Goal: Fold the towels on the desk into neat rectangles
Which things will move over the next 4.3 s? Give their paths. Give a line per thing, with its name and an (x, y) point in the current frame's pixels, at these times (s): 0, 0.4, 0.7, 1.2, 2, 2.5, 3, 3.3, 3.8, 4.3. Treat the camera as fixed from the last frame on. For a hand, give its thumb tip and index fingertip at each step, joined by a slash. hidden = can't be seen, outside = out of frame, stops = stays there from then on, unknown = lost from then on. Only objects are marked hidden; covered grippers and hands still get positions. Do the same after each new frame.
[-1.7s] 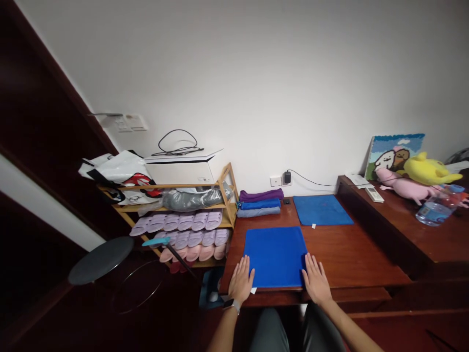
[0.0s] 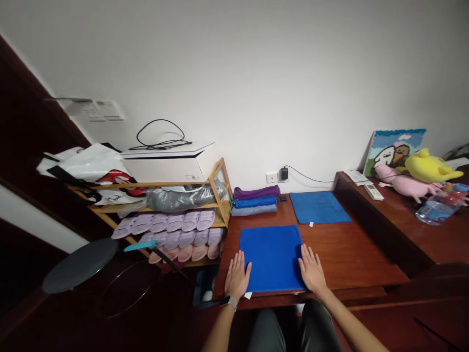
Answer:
left hand: (250, 264)/(244, 250) (250, 265)/(244, 250) (275, 261)/(270, 246) (257, 253)/(252, 240) (279, 267)/(276, 249) (228, 275)/(223, 260) (295, 248)/(291, 236) (254, 245)/(248, 235) (250, 245)/(244, 235) (274, 240)/(271, 229)
right hand: (300, 259)/(301, 247) (296, 254)/(298, 242) (295, 254)/(298, 242) (296, 254)/(298, 243) (297, 254)/(299, 243) (296, 254)/(299, 243) (296, 255)/(297, 243) (295, 254)/(298, 242) (291, 235)/(294, 227) (291, 236)/(293, 227)

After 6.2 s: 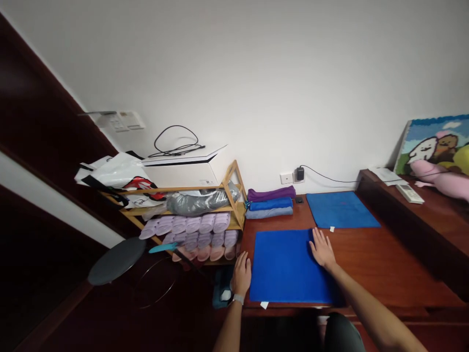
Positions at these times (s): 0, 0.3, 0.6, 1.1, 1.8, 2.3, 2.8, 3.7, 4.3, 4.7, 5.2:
royal blue towel: (290, 265) (290, 265) (287, 264) (310, 291) (392, 318) (351, 193) (339, 202) (341, 208) stops
royal blue towel: (270, 204) (270, 204) (270, 204) (270, 204) (270, 204) (270, 204) (270, 204) (270, 204) (267, 204) (260, 184) (268, 201)
left hand: (248, 259)/(249, 251) (257, 281)/(259, 275) (255, 305)/(261, 293) (262, 302)/(265, 293) (312, 275)/(311, 269) (318, 178)/(317, 177) (318, 218)/(323, 220) (259, 246)/(261, 238) stops
right hand: (312, 242)/(313, 232) (328, 305)/(321, 292) (331, 303)/(325, 300) (390, 312)/(368, 299) outside (395, 172)/(387, 172) unknown

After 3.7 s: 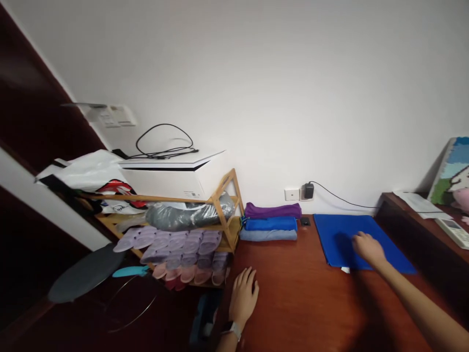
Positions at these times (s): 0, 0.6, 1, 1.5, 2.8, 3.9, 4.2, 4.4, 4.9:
royal blue towel: (270, 224) (267, 225) (261, 202) (269, 224) outside outside outside outside outside
left hand: (253, 282)/(257, 270) (253, 286)/(256, 271) (252, 285)/(256, 272) (252, 284)/(256, 271) (241, 259)/(243, 244) outside (266, 330)/(263, 319) (245, 315)/(244, 312) (187, 336)/(193, 321)
right hand: (355, 240)/(353, 243) (288, 218)/(288, 219) (278, 183)/(276, 177) (293, 217)/(289, 214) unknown

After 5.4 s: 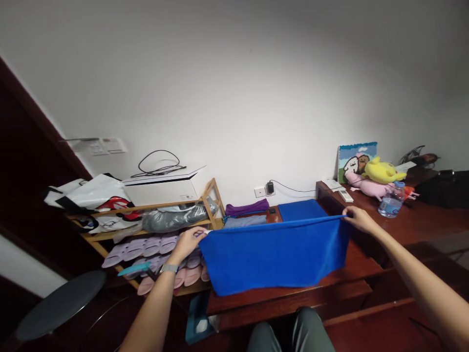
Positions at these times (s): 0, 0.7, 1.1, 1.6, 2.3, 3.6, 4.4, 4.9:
royal blue towel: (277, 254) (278, 258) (280, 265) stops
left hand: (209, 231)/(207, 231) (223, 292)/(227, 292) (217, 308)/(222, 302) (218, 319)/(223, 304) (247, 251)/(248, 243) (231, 255)/(226, 247) stops
right hand: (343, 216)/(344, 217) (346, 264)/(343, 264) (353, 278)/(350, 280) (356, 293)/(345, 274) (261, 248)/(261, 238) (290, 237)/(292, 229) (322, 238)/(325, 231) (295, 235)/(297, 228)

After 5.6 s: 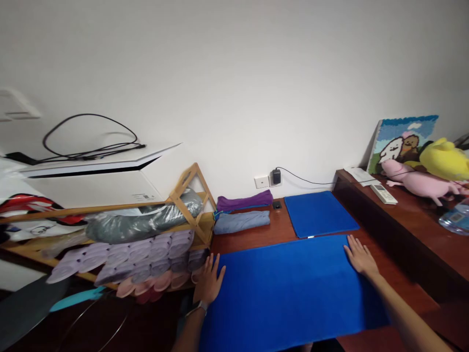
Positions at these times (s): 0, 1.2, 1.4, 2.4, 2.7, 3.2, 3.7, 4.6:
left hand: (223, 267)/(218, 254) (228, 319)/(229, 296) (228, 317)/(229, 294) (227, 270)/(224, 256) (228, 269)/(225, 255) (229, 269)/(226, 256) (229, 269)/(226, 255) (339, 293)/(337, 287)
right hand: (344, 247)/(346, 237) (271, 315)/(270, 288) (345, 301)/(340, 278) (287, 260)/(287, 245) (345, 246)/(346, 236) (305, 245)/(302, 234) (310, 254)/(308, 241) (353, 240)/(345, 233)

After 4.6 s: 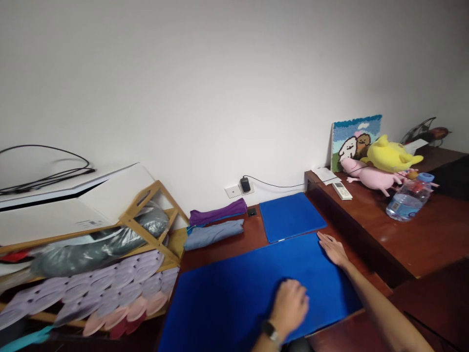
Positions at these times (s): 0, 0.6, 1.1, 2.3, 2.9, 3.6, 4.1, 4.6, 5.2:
royal blue towel: (258, 293) (261, 298) (233, 317) (219, 325) (184, 341) outside outside outside outside
right hand: (321, 241)/(316, 234) (317, 235)/(315, 232) (286, 227)/(288, 228) unknown

